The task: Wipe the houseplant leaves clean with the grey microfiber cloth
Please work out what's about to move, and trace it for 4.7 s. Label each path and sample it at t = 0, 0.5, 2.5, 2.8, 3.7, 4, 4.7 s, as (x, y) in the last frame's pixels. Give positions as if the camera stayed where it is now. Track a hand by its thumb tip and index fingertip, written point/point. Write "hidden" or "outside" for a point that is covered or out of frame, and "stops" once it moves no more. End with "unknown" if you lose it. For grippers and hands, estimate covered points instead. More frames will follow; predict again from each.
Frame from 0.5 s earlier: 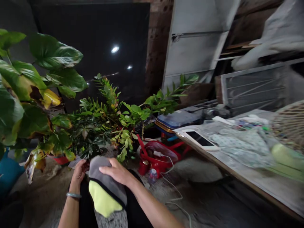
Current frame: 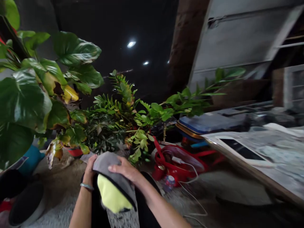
grey and yellow microfiber cloth: (114, 181) (96, 177) (117, 176) (109, 168) (95, 152) (110, 162) (115, 173)
right hand: (108, 165)/(107, 160) (93, 158)/(91, 157) (107, 159)/(107, 161) (105, 158)/(104, 159) (98, 147)/(95, 146) (110, 148)/(107, 146) (111, 162)/(111, 161)

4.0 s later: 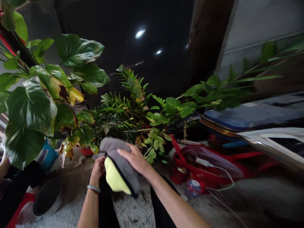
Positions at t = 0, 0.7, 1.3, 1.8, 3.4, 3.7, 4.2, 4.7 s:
grey and yellow microfiber cloth: (119, 165) (126, 177) (116, 182) (124, 188) (126, 156) (118, 144) (114, 132) (99, 135)
left hand: (107, 157)/(107, 159) (121, 176)/(112, 156) (116, 187)/(106, 164) (125, 192)/(111, 167) (129, 163)/(122, 146) (120, 148)/(109, 131) (117, 137)/(109, 123) (103, 139)/(97, 134)
right hand: (118, 150)/(116, 148) (121, 165)/(121, 164) (150, 181)/(141, 162) (154, 179)/(156, 180) (129, 141)/(130, 145) (133, 144)/(133, 146) (136, 147)/(133, 147) (136, 147)/(133, 148)

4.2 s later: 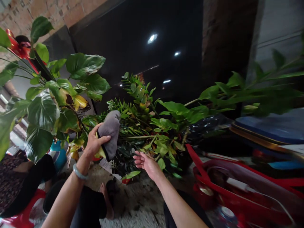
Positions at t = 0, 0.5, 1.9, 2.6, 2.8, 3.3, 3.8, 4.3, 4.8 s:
grey and yellow microfiber cloth: (109, 134) (96, 137) (116, 141) (102, 148) (113, 181) (121, 167) (121, 167) (102, 173) (108, 176)
left hand: (111, 138)/(106, 126) (100, 140)/(96, 136) (118, 144)/(117, 132) (105, 151)/(103, 141) (112, 180)/(116, 167) (123, 169)/(126, 157) (119, 171)/(125, 160) (100, 174)/(104, 161) (107, 182)/(111, 169)
right hand: (138, 152)/(135, 153) (137, 152)/(135, 153) (137, 153)/(136, 155) (136, 155)/(134, 157) (136, 156)/(134, 158) (137, 155)/(136, 159) (138, 157)/(137, 161) (137, 158)/(134, 160) (137, 157)/(134, 160)

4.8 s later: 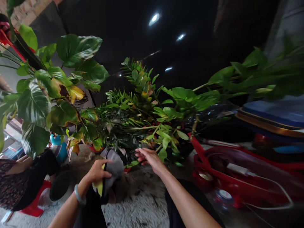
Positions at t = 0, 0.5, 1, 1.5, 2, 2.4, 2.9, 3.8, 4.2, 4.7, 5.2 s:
grey and yellow microfiber cloth: (109, 169) (112, 167) (128, 165) (128, 157) (127, 160) (119, 141) (96, 141) (102, 137) (122, 147) (125, 159) (117, 161)
left hand: (109, 174)/(112, 162) (112, 172)/(114, 158) (124, 172)/(129, 159) (124, 162)/(130, 150) (121, 166)/(128, 155) (118, 152)/(121, 141) (97, 147)/(98, 137) (102, 142)/(100, 131) (118, 152)/(121, 143) (121, 163)/(127, 152) (114, 165)/(118, 154)

